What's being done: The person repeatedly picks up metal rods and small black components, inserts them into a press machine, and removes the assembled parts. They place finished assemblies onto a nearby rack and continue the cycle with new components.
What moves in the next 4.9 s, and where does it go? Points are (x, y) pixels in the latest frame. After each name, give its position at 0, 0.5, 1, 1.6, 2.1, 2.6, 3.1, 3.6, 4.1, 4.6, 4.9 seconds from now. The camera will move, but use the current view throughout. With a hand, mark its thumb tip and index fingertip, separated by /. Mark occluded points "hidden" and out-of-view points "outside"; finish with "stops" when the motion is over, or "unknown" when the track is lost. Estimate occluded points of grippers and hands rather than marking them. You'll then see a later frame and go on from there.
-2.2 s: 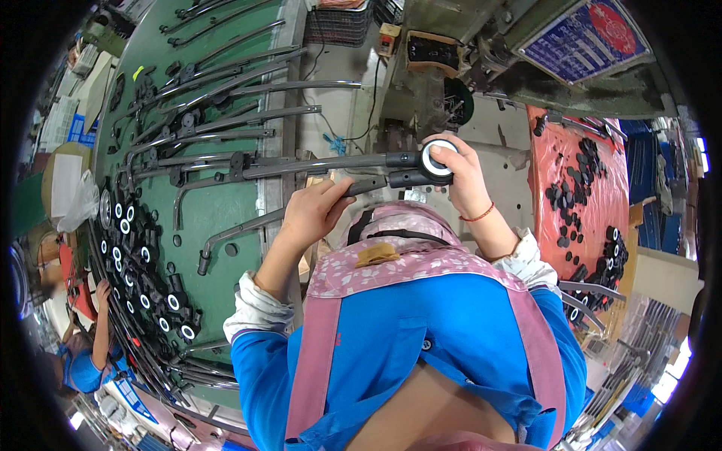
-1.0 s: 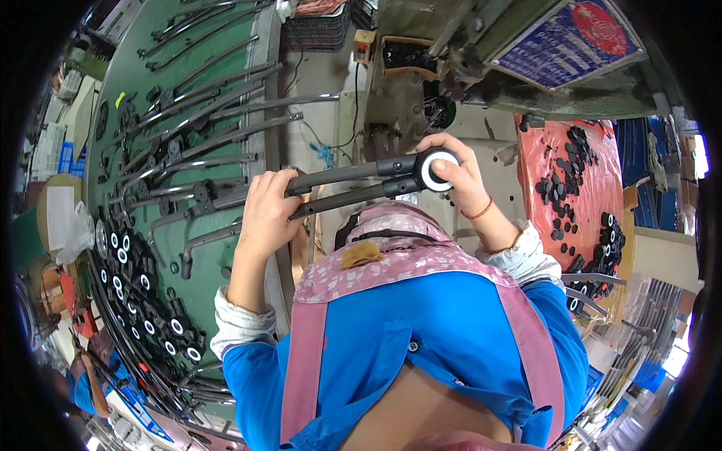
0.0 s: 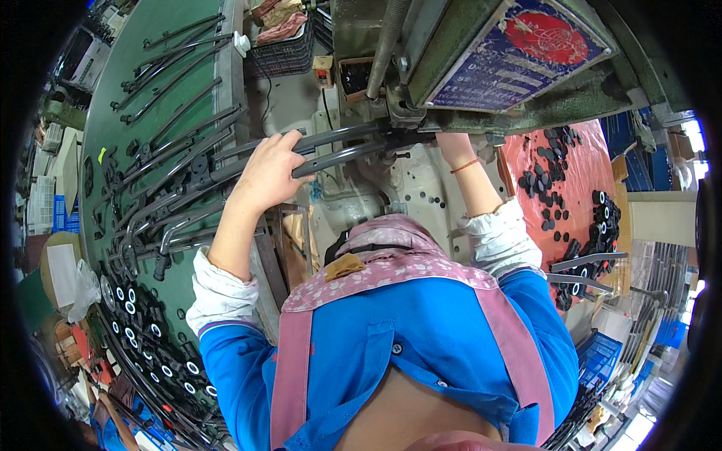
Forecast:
hinged two-tube frame with white-ringed joint: (302, 156) (279, 170) (266, 176) (275, 202) (322, 251) (332, 250) (327, 251) (324, 253) (323, 253) stops
left hand: (309, 179)/(302, 168) (279, 190)/(275, 157) (254, 195)/(254, 159) (266, 220)/(262, 183) (324, 264)/(327, 231) (334, 262)/(334, 231) (329, 263)/(332, 229) (327, 267)/(327, 233) (323, 264)/(325, 232) (326, 258)/(325, 226) (325, 264)/(327, 231)
right hand: (430, 108)/(424, 95) (427, 120)/(422, 104) (426, 125)/(421, 108) (456, 119)/(453, 106) (370, 80)/(368, 74) (371, 71)/(371, 70) (373, 71)/(377, 68) (371, 73)/(375, 72) (378, 71)/(374, 69) (403, 132)/(401, 138) (409, 134)/(407, 142)

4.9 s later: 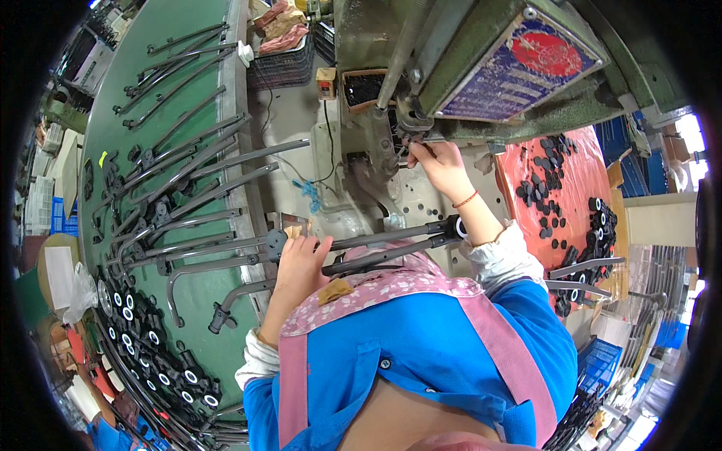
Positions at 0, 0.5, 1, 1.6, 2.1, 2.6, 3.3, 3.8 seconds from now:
hinged two-tube frame with white-ringed joint: (324, 257) (330, 259) (382, 241) (432, 239) (455, 266) (409, 267) (389, 245) (409, 233)
curved flat gray metal bar: (587, 264) (587, 264) (587, 264) (588, 265) (599, 223) (497, 201) (479, 173) (498, 161)
left hand: (328, 273)/(330, 240) (331, 270)/(336, 244) (353, 240)/(357, 219) (389, 249)/(382, 224) (430, 288)/(425, 244) (394, 289)/(370, 243) (351, 264)/(347, 221) (372, 252)/(367, 207)
right hand: (411, 145)/(409, 153) (403, 169)/(407, 163) (427, 247)/(427, 233) (563, 274)/(562, 263) (596, 229)/(599, 212) (451, 228)/(427, 183) (427, 203)/(415, 178) (441, 189)/(432, 168)

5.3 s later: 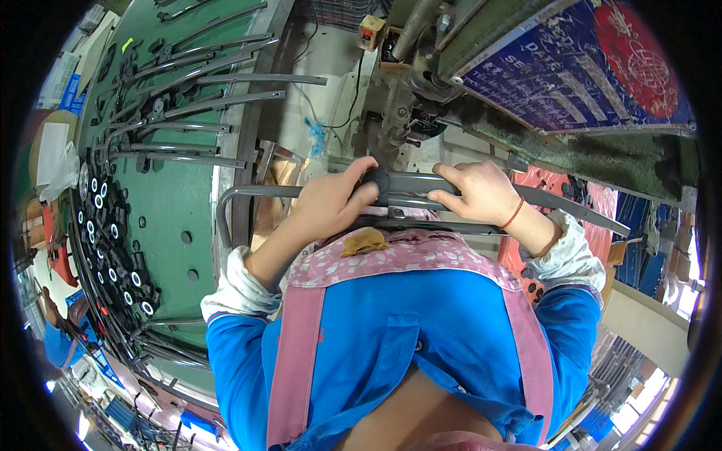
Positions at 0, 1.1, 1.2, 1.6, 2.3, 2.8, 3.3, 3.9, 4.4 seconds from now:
hinged two-tube frame with white-ringed joint: (393, 210) (412, 165) (413, 165) (413, 167) (399, 153) (420, 179) (438, 223) (439, 224) (436, 229)
curved flat gray metal bar: (510, 192) (522, 179) (523, 182) (517, 176) (523, 178) (534, 197) (531, 227) (518, 225) (522, 224)
round black plastic cap: hidden hidden hidden hidden hidden hidden hidden (546, 202) (446, 205)
left hand: (372, 197)/(371, 165) (395, 118)/(381, 120) (393, 119)/(381, 119) (397, 147)/(394, 108) (346, 156)/(369, 119) (333, 173)/(353, 128) (373, 212)/(389, 191) (379, 222)/(391, 205) (393, 225)/(404, 212)
right hand: (434, 197)/(439, 175) (469, 156)/(464, 133) (464, 155)/(459, 133) (471, 183)/(465, 147) (479, 182)/(457, 132) (471, 194)/(455, 151) (480, 230)/(476, 202) (535, 210)/(540, 207) (452, 209)/(453, 190)

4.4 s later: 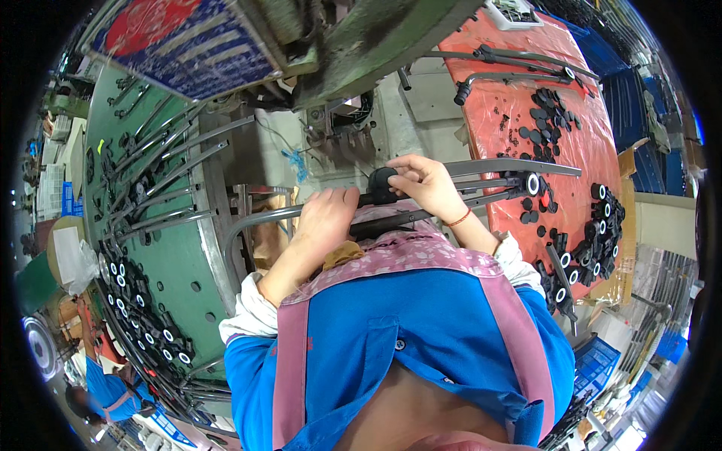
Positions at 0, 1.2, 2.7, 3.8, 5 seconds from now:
hinged two-tube frame with white-ringed joint: (389, 206) (390, 204) (394, 209) (497, 83) hidden
curved flat gray metal bar: (479, 166) (462, 163) (469, 169) (534, 59) hidden
left hand: (346, 218)/(349, 201) (350, 222)/(353, 196) (355, 220)/(353, 208) (343, 237)/(331, 222) (197, 230)/(194, 217)
right hand: (392, 180)/(387, 162) (391, 177)/(393, 160) (393, 182)/(393, 168) (521, 99)/(519, 76) (332, 50)/(338, 48)

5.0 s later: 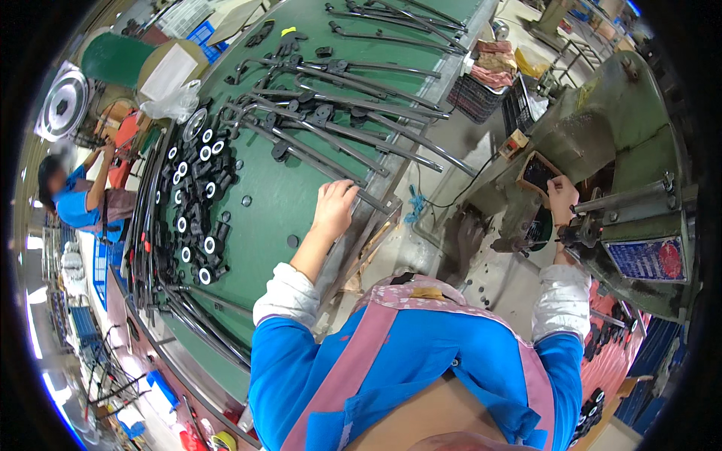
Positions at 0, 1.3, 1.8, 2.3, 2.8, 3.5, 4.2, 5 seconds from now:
bent metal tube with black bracket: (347, 132) (364, 200) (413, 266) (420, 268) (423, 275) (424, 263) (420, 264) (444, 224)
black hinge joint with white ring: hidden hidden (560, 422) (554, 415) (558, 400) (593, 364) (565, 319) (570, 278)
left hand: (346, 202)/(356, 190) (409, 229)/(429, 217) (430, 285)/(443, 272) (451, 279)/(461, 271) (457, 283)/(475, 272) (462, 279)/(484, 267) (460, 279)/(484, 265) (486, 246)/(508, 235)
right hand: (550, 180)/(553, 181) (526, 245)/(530, 238) (562, 352)/(561, 351) (542, 411)/(543, 420) (556, 393)/(564, 398) (577, 358)/(587, 354) (532, 315)/(549, 289) (535, 278)/(546, 257)

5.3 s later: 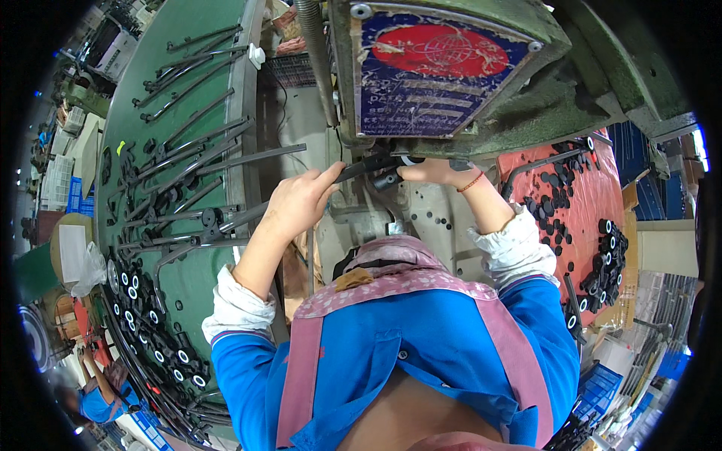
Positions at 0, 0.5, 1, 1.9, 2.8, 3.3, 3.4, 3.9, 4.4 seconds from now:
bent metal tube with black bracket: (269, 207) (262, 200) (260, 202) (249, 264) (272, 284) (268, 279) stops
black hinge joint with white ring: (400, 161) (398, 163) (401, 163) (387, 229) (400, 221) (398, 227) (398, 229) (388, 232) (392, 228)
left hand: (333, 188)/(340, 163) (320, 188)/(321, 168) (308, 194)/(305, 178) (317, 257)/(309, 237) (337, 268)/(327, 255) (334, 268)/(325, 253) stops
right hand: (398, 169)/(401, 147) (398, 170)/(407, 130) (416, 145)/(412, 137) (423, 102)/(417, 90) (379, 93)/(377, 87) (378, 97)/(384, 93) (371, 105)/(377, 102) (368, 95)/(369, 92) (384, 98)/(381, 94)

